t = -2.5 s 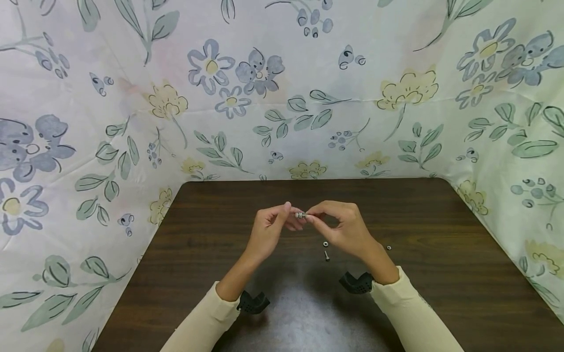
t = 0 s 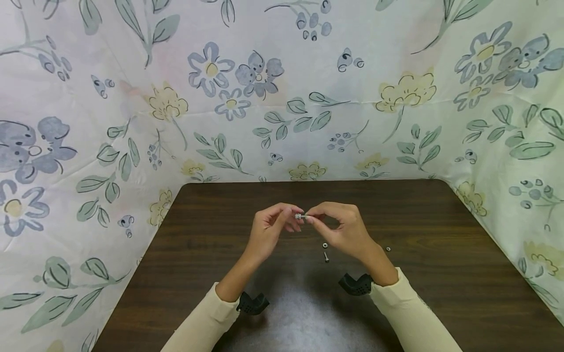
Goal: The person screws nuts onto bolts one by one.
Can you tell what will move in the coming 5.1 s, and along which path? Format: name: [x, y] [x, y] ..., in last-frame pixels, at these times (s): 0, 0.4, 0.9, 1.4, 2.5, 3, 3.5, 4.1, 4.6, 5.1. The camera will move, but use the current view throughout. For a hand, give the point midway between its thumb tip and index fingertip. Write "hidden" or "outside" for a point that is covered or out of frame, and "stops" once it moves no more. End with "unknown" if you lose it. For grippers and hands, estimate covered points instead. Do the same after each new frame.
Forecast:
silver bolt: [302, 217] [302, 218] [302, 217] [299, 219] [300, 218] [305, 218] [296, 235] [292, 252] stops
silver hex nut: [299, 217] [298, 218] [298, 217] [296, 218] [296, 218] [303, 217] [294, 233] [289, 250] [292, 256] [293, 253]
left hand: [296, 212] [301, 218] [299, 218] [298, 212] [298, 215] [297, 218] [294, 242] [292, 261] stops
right hand: [306, 220] [306, 220] [305, 221] [305, 220] [305, 219] [303, 224] [299, 244] [298, 262] stops

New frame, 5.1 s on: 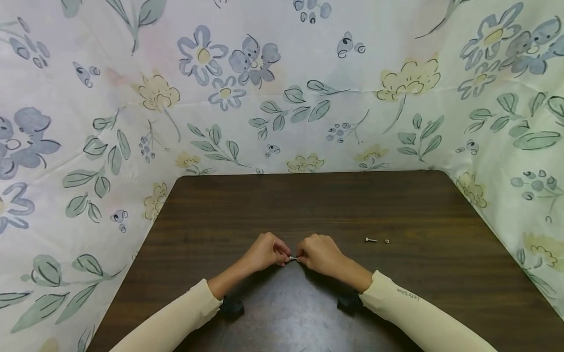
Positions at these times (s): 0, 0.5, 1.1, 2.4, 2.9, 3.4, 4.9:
silver bolt: [293, 258] [306, 267] stops
silver hex nut: [292, 258] [310, 270] stops
silver bolt: [325, 253] [325, 253] [325, 253] [316, 247] [311, 243] [304, 241] [315, 220]
silver hex nut: [324, 240] [324, 240] [324, 240] [324, 240] [325, 237] [322, 239] [321, 220]
left hand: [289, 260] [290, 253] [305, 247] [314, 249] [307, 245] [303, 241] [310, 219]
right hand: [297, 260] [307, 250] [327, 252] [327, 241] [324, 243] [322, 241] [320, 221]

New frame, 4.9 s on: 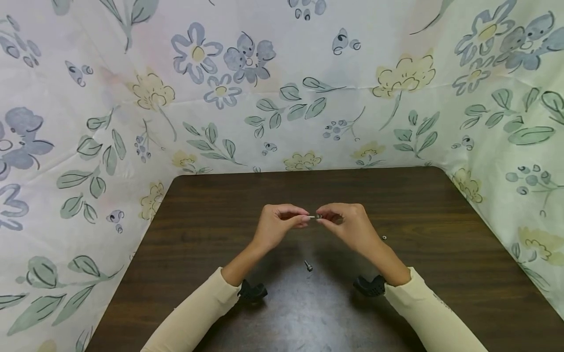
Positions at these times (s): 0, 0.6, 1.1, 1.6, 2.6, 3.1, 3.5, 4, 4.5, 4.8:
silver bolt: [311, 217] [310, 215] [310, 210] stops
silver hex nut: [317, 217] [316, 215] [313, 209] stops
right hand: [317, 219] [314, 216] [312, 212] [313, 208] [310, 208] [313, 213] [309, 210] [310, 209] [309, 210] [313, 215]

